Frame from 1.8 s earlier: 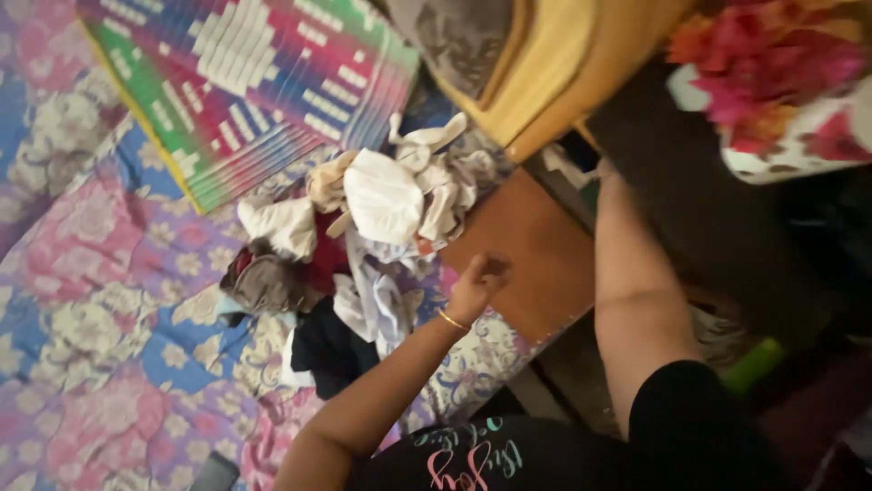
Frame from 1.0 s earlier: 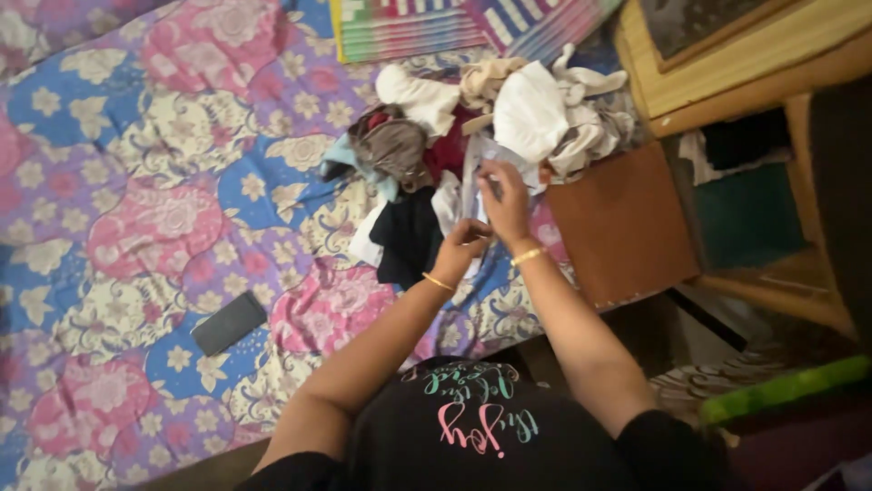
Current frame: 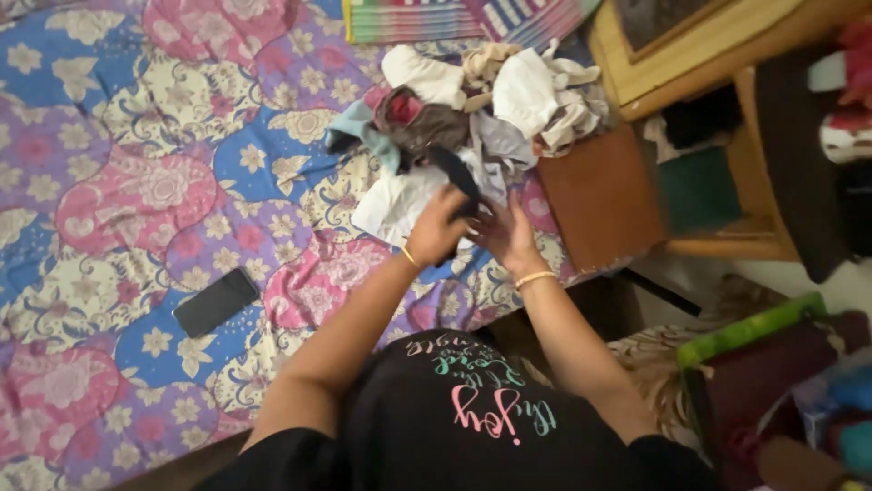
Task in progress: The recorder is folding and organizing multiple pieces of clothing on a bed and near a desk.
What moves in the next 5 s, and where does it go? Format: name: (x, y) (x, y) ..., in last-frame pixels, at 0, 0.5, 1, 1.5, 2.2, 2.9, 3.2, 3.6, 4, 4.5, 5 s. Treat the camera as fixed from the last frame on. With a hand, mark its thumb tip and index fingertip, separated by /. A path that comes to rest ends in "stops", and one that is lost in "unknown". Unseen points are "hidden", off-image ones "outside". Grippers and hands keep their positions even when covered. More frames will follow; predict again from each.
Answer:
black garment: (461, 184) (487, 211) (522, 191) (499, 224) (677, 161) (704, 113) stops
large white garment: (398, 207) (398, 207) (398, 207) (398, 207) (398, 207) (398, 207) (398, 207) (398, 207) (429, 197) (438, 182) (432, 191)
pale lavender garment: (499, 150) (499, 150) (499, 150) (499, 150) (499, 150) (499, 150) (499, 150) (493, 158) (544, 170) (521, 174) (531, 183)
left hand: (467, 224)/(471, 197) (430, 214)/(413, 165) (440, 190)/(476, 207) (468, 215)/(484, 192) (573, 210)/(578, 202) (578, 199)/(583, 197) (547, 226)/(551, 223) (455, 253)/(456, 247) (392, 216)/(390, 229) (431, 184)/(430, 168) (402, 174)/(405, 169)
right hand: (515, 191)/(474, 195) (566, 192)/(501, 158) (532, 206)/(528, 181) (550, 213)/(578, 173) (696, 172)/(695, 165) (704, 148)/(721, 155) (586, 173)/(610, 164) (459, 200)/(482, 178) (545, 196)/(578, 182) (535, 211)/(546, 194) (482, 184)/(473, 176)

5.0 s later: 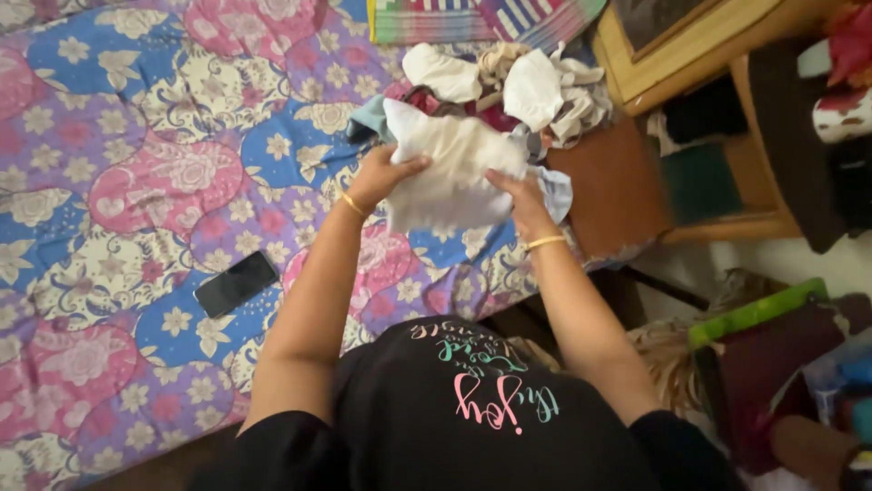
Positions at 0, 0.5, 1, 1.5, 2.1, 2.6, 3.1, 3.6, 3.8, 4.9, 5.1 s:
large white garment: (450, 170) (448, 254) (444, 236) (522, 205) (670, 184) (669, 174) (708, 168) stops
brown and maroon garment: (429, 102) (429, 102) (429, 102) (429, 102) (429, 102) (429, 102) (429, 102) (437, 118) (433, 117) (436, 198) (449, 199)
left hand: (420, 159)/(421, 158) (412, 288)/(412, 277) (426, 276)/(411, 229) (499, 215)/(493, 207) (576, 218)/(580, 197) (565, 222)/(564, 206) (552, 216)/(550, 201) (454, 220)/(456, 213) (415, 200)/(420, 203) (409, 187)/(410, 163) (419, 191)/(425, 165)
right hand: (494, 172)/(485, 168) (485, 277)/(477, 260) (456, 255)/(474, 244) (543, 212)/(527, 200) (676, 190)/(673, 190) (678, 187)/(700, 197) (617, 177)/(642, 164) (444, 168)/(445, 141) (444, 165)/(441, 143) (480, 191)/(482, 159) (494, 195)/(496, 165)

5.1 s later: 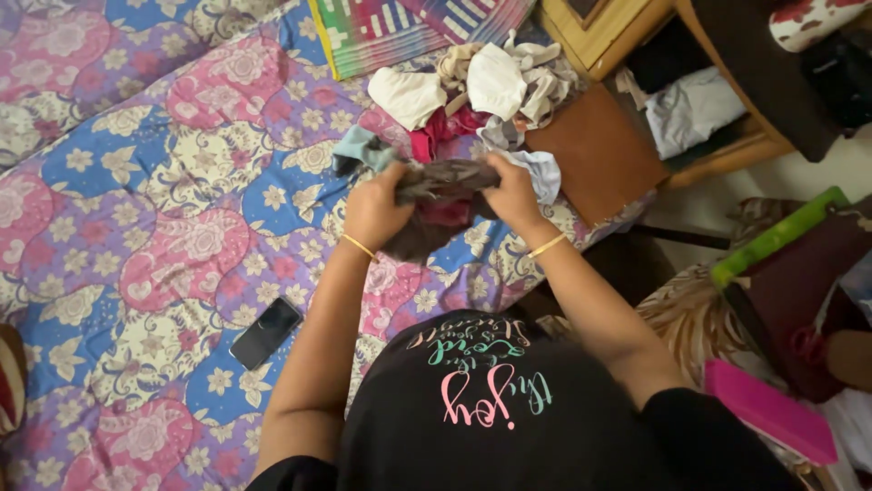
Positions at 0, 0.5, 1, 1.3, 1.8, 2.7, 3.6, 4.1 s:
brown and maroon garment: (439, 202) (501, 187) (511, 175) (593, 165) (622, 142) (672, 102) stops
bright pink-red garment: (446, 130) (446, 130) (446, 130) (446, 130) (446, 130) (446, 130) (447, 140) (475, 161)
left hand: (411, 202)/(409, 176) (488, 229)/(496, 198) (496, 164)/(486, 143) (563, 161)/(559, 125) (629, 162)/(635, 145) (510, 170)/(510, 157) (446, 190)/(429, 164) (450, 169)/(451, 147)
right hand: (483, 187)/(477, 158) (524, 168)/(531, 130) (488, 230)/(546, 147) (582, 185)/(628, 165) (670, 121)/(685, 118) (518, 128)/(518, 110) (468, 126)/(465, 93) (501, 184)/(521, 134)

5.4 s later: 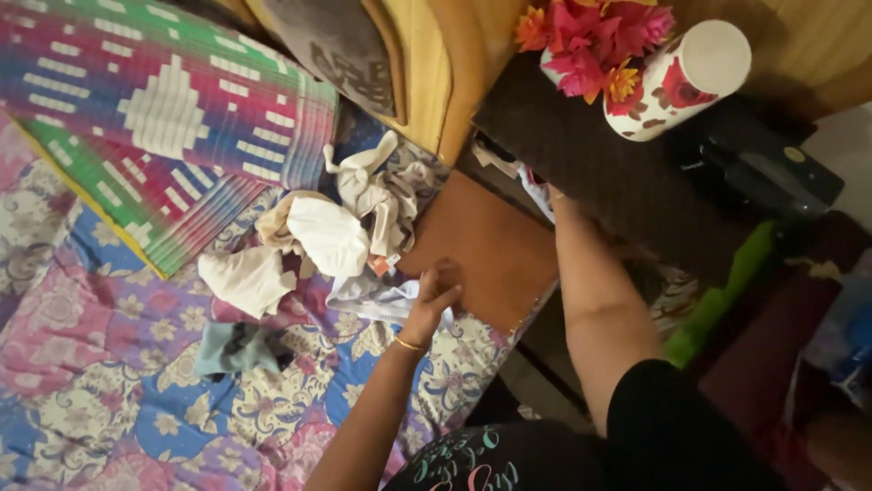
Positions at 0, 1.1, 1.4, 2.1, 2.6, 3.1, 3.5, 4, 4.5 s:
pale lavender garment: (377, 299) (377, 299) (377, 299) (377, 299) (377, 299) (377, 299) (377, 299) (377, 299) (355, 353)
small folded white garment: (328, 235) (322, 239) (326, 354) (556, 213) (528, 188) (565, 182) (602, 176) stops
greyish off-white garment: (391, 207) (391, 207) (391, 207) (391, 207) (391, 207) (391, 207) (391, 207) (371, 265) (416, 258)
left hand: (459, 291)/(456, 266) (346, 359)/(335, 336) (341, 364)/(274, 338) (526, 263)/(539, 219) (605, 186)/(618, 169) (544, 224)/(547, 205) (404, 278)/(387, 238) (378, 289)/(330, 267) (328, 323)/(291, 311)
right hand: (571, 145)/(608, 127) (325, 240)/(348, 187) (346, 339)/(336, 318) (554, 215)/(584, 202) (573, 196)/(593, 182) (547, 188)/(556, 177) (384, 225)/(392, 185) (374, 277)/(371, 262) (422, 285)/(421, 271)

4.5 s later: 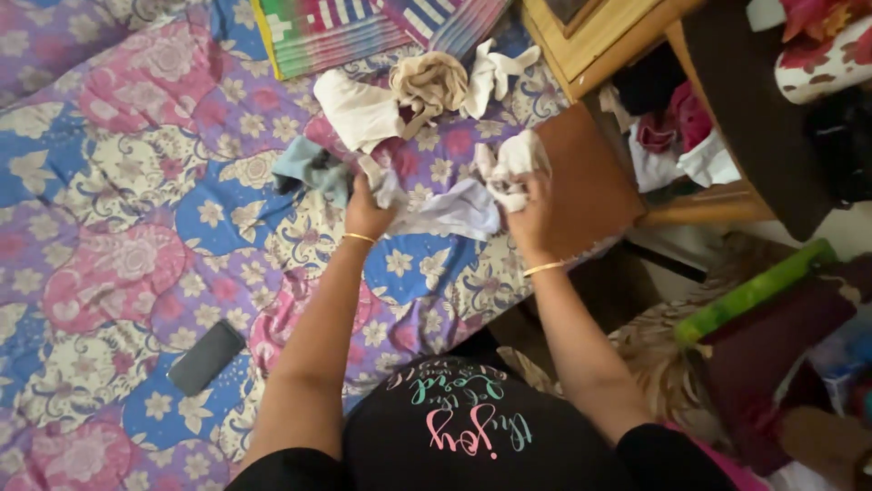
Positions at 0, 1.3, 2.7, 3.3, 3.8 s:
pale lavender garment: (447, 211) (411, 290) (399, 280) (556, 217) hidden
greyish off-white garment: (515, 168) (431, 223) (396, 247) (567, 188) hidden
left hand: (395, 201)/(369, 174) (424, 257)/(427, 219) (395, 215)/(410, 220) (494, 233)/(505, 195) (642, 177)/(669, 150)
right hand: (507, 195)/(516, 179) (454, 216)/(457, 196) (412, 312)/(382, 265) (561, 215)/(557, 207) (652, 179)/(654, 184)

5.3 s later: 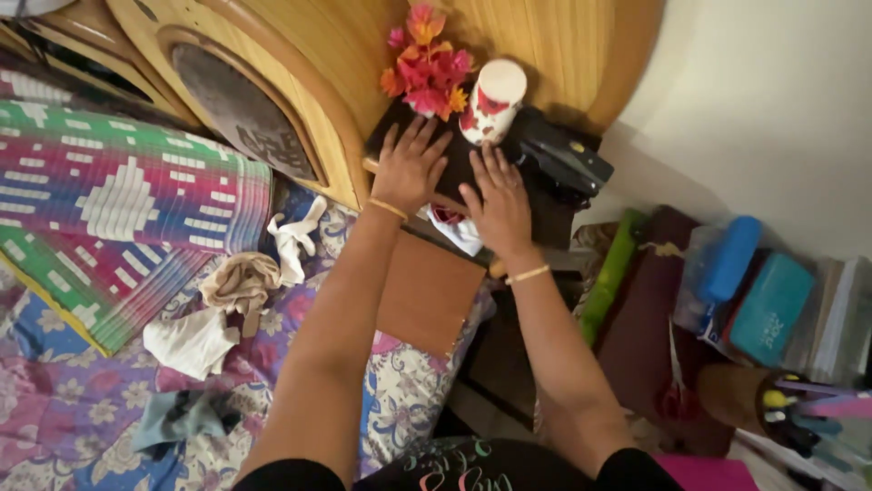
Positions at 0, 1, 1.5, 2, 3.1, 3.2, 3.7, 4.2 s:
pale lavender garment: hidden (471, 238) (497, 221) stops
cream garment: (191, 342) (191, 342) (191, 342) (232, 337) (283, 397) (309, 418) (314, 432) (305, 439)
beige garment: (240, 284) (240, 284) (240, 284) (238, 290) (367, 321) (372, 336) (374, 335) (369, 383)
left hand: (443, 161)/(446, 132) (452, 218)/(450, 176) (270, 346)/(242, 328) (230, 343)/(211, 356) (311, 422)/(302, 398) (337, 464)/(333, 420) (327, 478)/(321, 474) (355, 450)/(334, 434)
right hand: (462, 186)/(476, 151) (467, 242)/(475, 210) (321, 338)/(301, 315) (267, 296)/(241, 265) (376, 350)/(367, 307) (388, 361)/(373, 328) (359, 405)/(337, 404) (376, 396)/(367, 370)

